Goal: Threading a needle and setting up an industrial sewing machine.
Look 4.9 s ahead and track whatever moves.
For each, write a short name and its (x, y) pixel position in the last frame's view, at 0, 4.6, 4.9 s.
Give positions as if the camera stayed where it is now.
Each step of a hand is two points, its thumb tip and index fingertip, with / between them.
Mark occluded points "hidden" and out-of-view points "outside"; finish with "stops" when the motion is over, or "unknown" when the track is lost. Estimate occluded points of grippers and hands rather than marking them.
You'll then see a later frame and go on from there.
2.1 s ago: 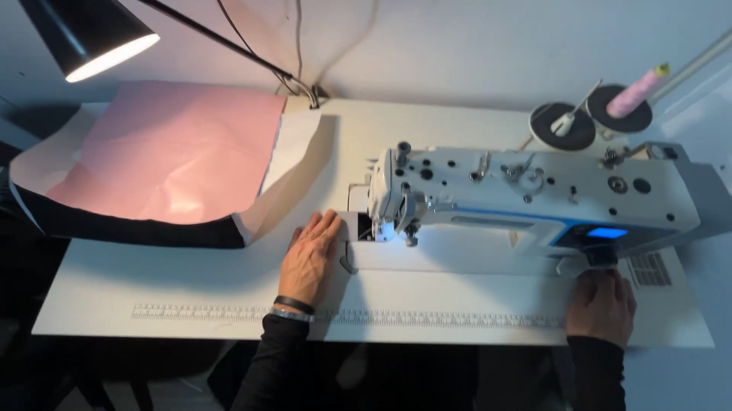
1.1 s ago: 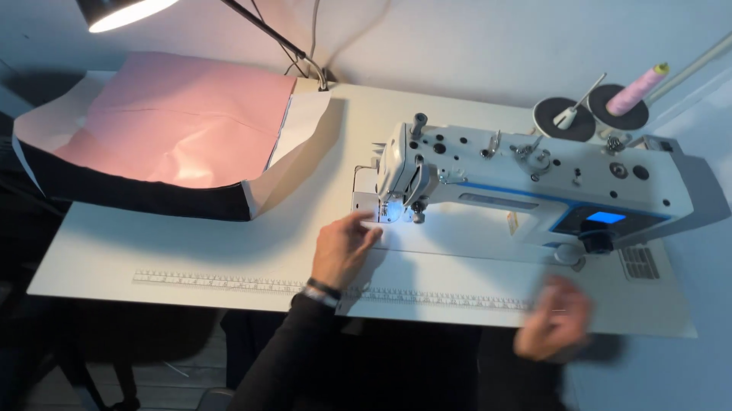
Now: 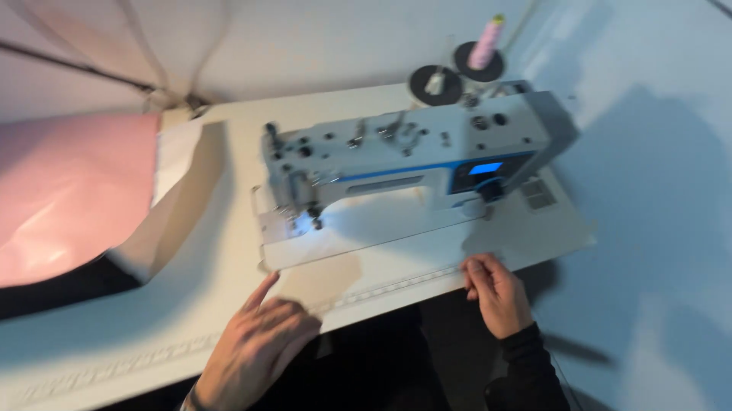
right hand: (468, 264)/(459, 271) outside/(565, 391) (423, 274)/(416, 253)

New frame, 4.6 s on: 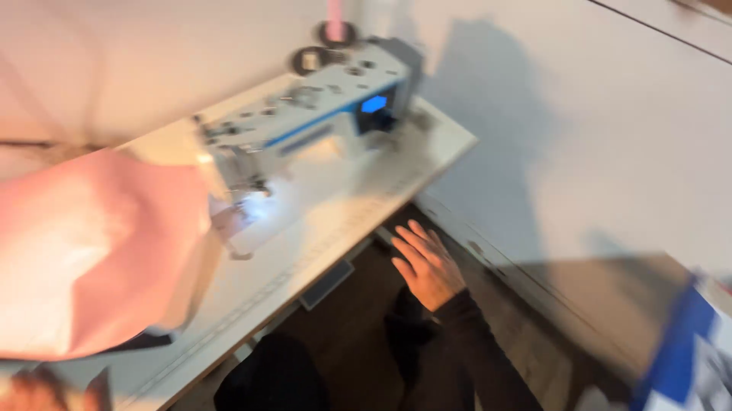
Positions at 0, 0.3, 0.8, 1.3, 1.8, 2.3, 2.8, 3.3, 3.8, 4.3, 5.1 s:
black-handled scissors: hidden hidden hidden (270, 242) (315, 400) outside (328, 354) (381, 176) (353, 221) stops
thin sewing thread: hidden hidden hidden hidden outside outside hidden hidden hidden outside (218, 408)
right hand: (398, 260)/(399, 239) (292, 208)/(282, 194) (230, 191)/(232, 174) (302, 250)/(311, 231) (363, 386)/(335, 387) outside (365, 337)/(358, 326) (382, 187)/(400, 187) (279, 332)/(273, 319) outside outside/(222, 408)

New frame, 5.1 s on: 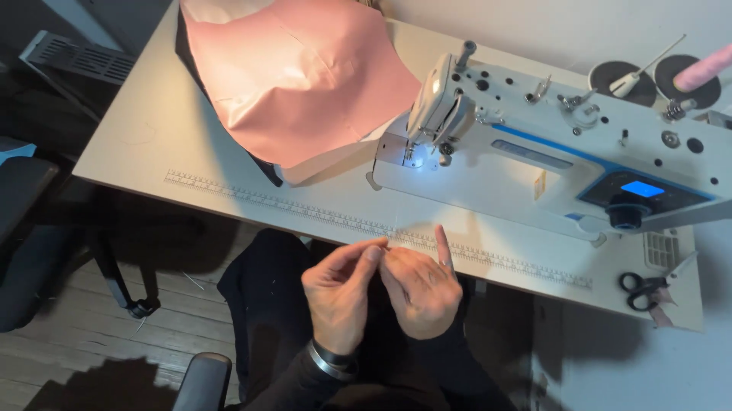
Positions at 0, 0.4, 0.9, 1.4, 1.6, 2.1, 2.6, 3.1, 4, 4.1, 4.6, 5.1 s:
stack of pink, white and black fabric sheets: (295, 82) (295, 82) (295, 82) (295, 82) (295, 82) (295, 82) (295, 82) (155, 97) (160, 68) (170, 58) (136, 50) (136, 50)
thin sewing thread: (387, 245) (399, 255) (409, 235) (403, 182) (405, 159) (393, 146) (409, 160) (419, 173) (439, 197) (435, 196) (390, 177) (336, 187)
left hand: (374, 251)/(378, 237) (390, 258)/(393, 247) (402, 244)/(401, 233) (398, 167)/(397, 171) (398, 158)/(403, 164) (389, 146)/(389, 140) (333, 153)/(331, 126) (4, 191)/(8, 182) (229, 137)/(242, 85) (235, 141)/(254, 88) (218, 142)/(239, 107) (321, 181)/(334, 180)
right hand: (388, 258)/(391, 249) (406, 261)/(408, 236) (412, 239)/(417, 235) (398, 225)/(398, 212) (415, 202)/(421, 190) (400, 149)/(402, 138) (434, 174)/(435, 168) (520, 216)/(523, 220) (444, 190)/(452, 191) (440, 186)/(450, 188) (395, 178)/(428, 167) (344, 201)/(354, 186)

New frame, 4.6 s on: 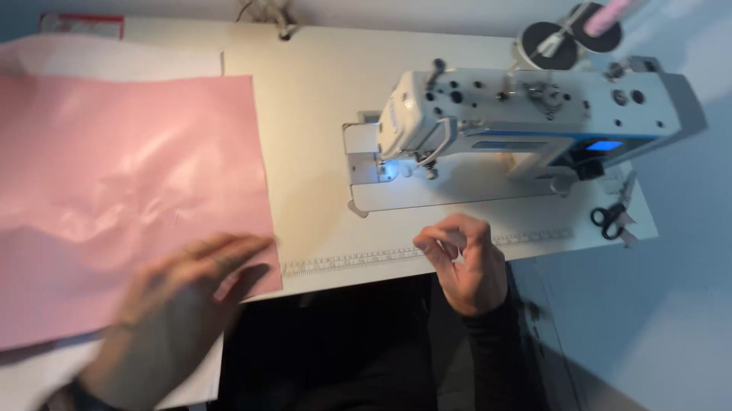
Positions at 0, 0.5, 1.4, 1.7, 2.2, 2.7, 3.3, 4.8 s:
thin sewing thread: (415, 240) (379, 268) (374, 168) (371, 166) (371, 163) (374, 160) (373, 159) (369, 163)
left hand: (261, 272)/(269, 232) (369, 268)/(375, 262) (353, 146)/(353, 141) (352, 153)/(354, 146) (350, 153)/(352, 146) (366, 164)/(362, 151) (364, 164)/(362, 154) (357, 161)/(356, 159)
right hand: (419, 238)/(446, 219) (385, 276)/(395, 260) (373, 172)/(376, 166) (378, 170)/(382, 166) stops

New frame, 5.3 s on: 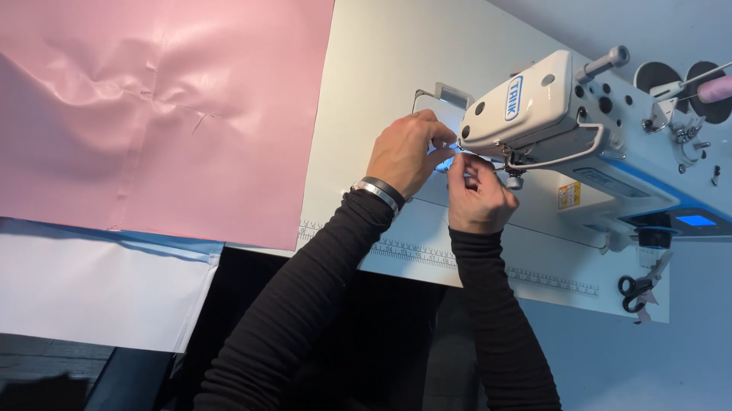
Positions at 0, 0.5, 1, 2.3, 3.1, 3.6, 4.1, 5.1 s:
thin sewing thread: (457, 150) (457, 149) (434, 143) (468, 282) hidden hidden (437, 162) (453, 172)
left hand: (448, 153)/(448, 143) (449, 148)/(448, 145) (425, 142)/(424, 138) (453, 300)/(447, 278) (468, 294)/(474, 292) unknown
right hand: (459, 158)/(468, 156) (457, 156)/(464, 155) (470, 177)/(482, 174) (485, 342)/(493, 299) (492, 276)/(502, 259) unknown

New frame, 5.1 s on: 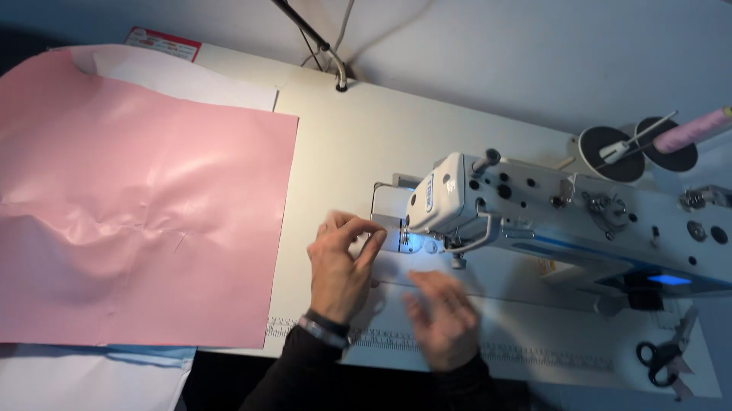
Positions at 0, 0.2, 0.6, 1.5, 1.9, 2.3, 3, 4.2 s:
thin sewing thread: (389, 232) (400, 232) (385, 218) (370, 210) stops
left hand: (382, 233)/(380, 232) (393, 232)/(390, 230) (381, 226)/(380, 227) (361, 229)/(361, 223) (362, 227)/(360, 222) (362, 227)/(359, 223) (359, 230)/(361, 226) (359, 232)/(363, 228)
right hand: (403, 297)/(412, 275) (445, 264)/(445, 245) (413, 253)/(402, 228) (406, 252)/(399, 228) (408, 253)/(402, 228) (407, 252)/(400, 229) (408, 253)/(401, 228) (412, 250)/(413, 224)

